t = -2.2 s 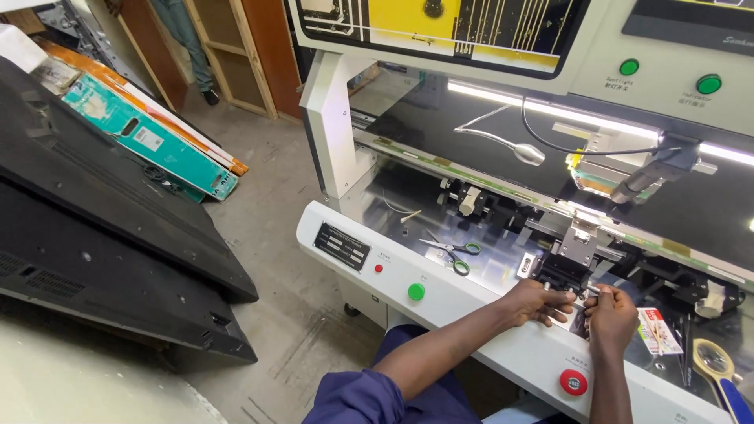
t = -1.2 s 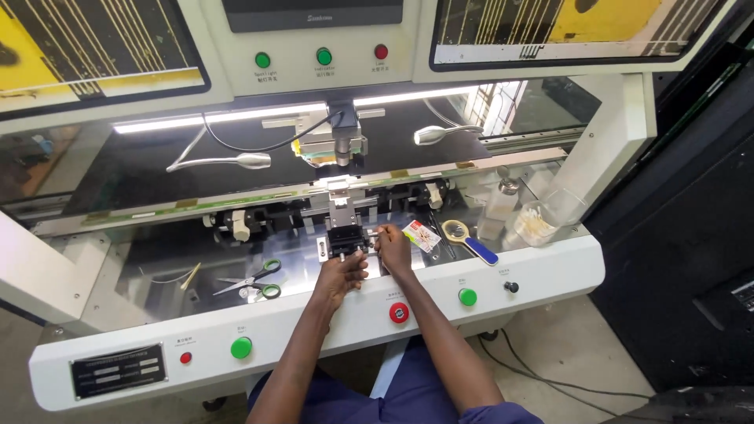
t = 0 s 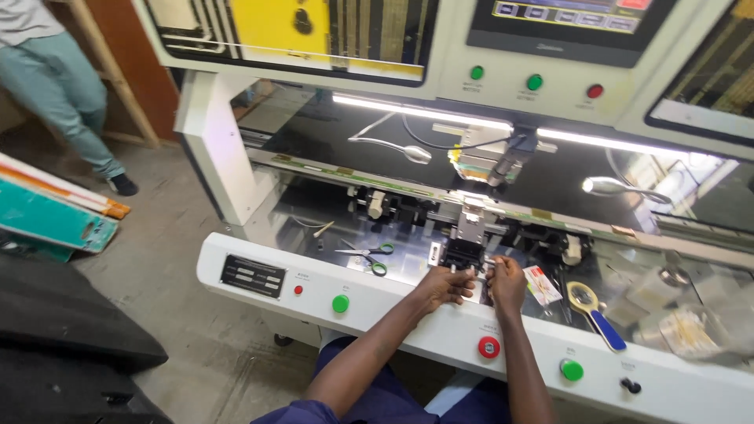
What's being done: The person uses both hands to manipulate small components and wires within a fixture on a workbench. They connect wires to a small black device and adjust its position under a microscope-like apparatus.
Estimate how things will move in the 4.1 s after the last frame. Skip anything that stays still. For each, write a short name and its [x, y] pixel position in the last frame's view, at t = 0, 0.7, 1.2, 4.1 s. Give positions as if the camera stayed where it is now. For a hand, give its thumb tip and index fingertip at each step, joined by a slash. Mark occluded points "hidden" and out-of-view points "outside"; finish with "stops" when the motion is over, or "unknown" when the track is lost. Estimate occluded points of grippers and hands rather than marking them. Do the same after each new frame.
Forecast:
silver front micrometer knob: [471, 271] [488, 273] [471, 271] [492, 278]
left hand: [474, 272]/[474, 279] [408, 381]/[410, 384] [402, 377]/[403, 383] [404, 385]/[407, 388]
right hand: [499, 260]/[492, 260] [490, 275]/[484, 278] [363, 300]/[366, 264] [478, 275]/[469, 292]

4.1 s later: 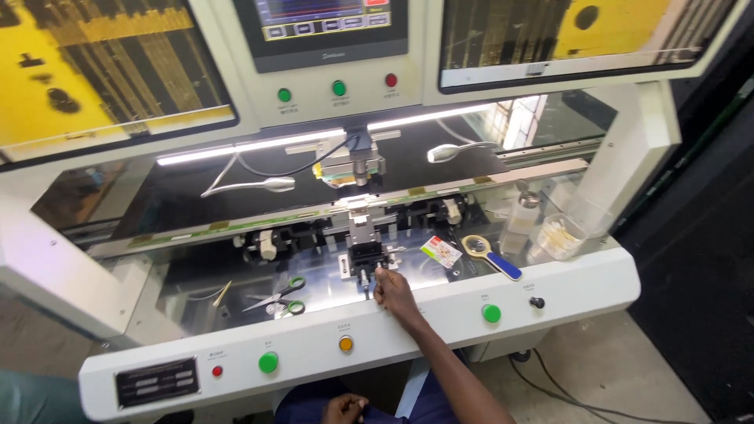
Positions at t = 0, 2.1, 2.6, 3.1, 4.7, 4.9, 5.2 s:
silver front micrometer knob: [379, 270] [360, 275] [362, 276] [360, 275] [378, 266] [377, 267] [364, 273]

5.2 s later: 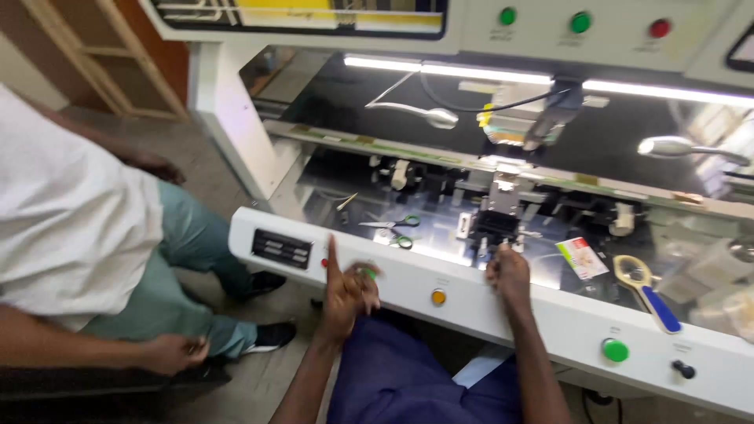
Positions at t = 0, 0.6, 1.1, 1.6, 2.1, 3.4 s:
left hand: [368, 299]/[340, 243] [432, 362]/[419, 367] [430, 360]/[414, 368] [429, 359]/[412, 367] [429, 358]/[417, 367] [460, 372]/[460, 383]

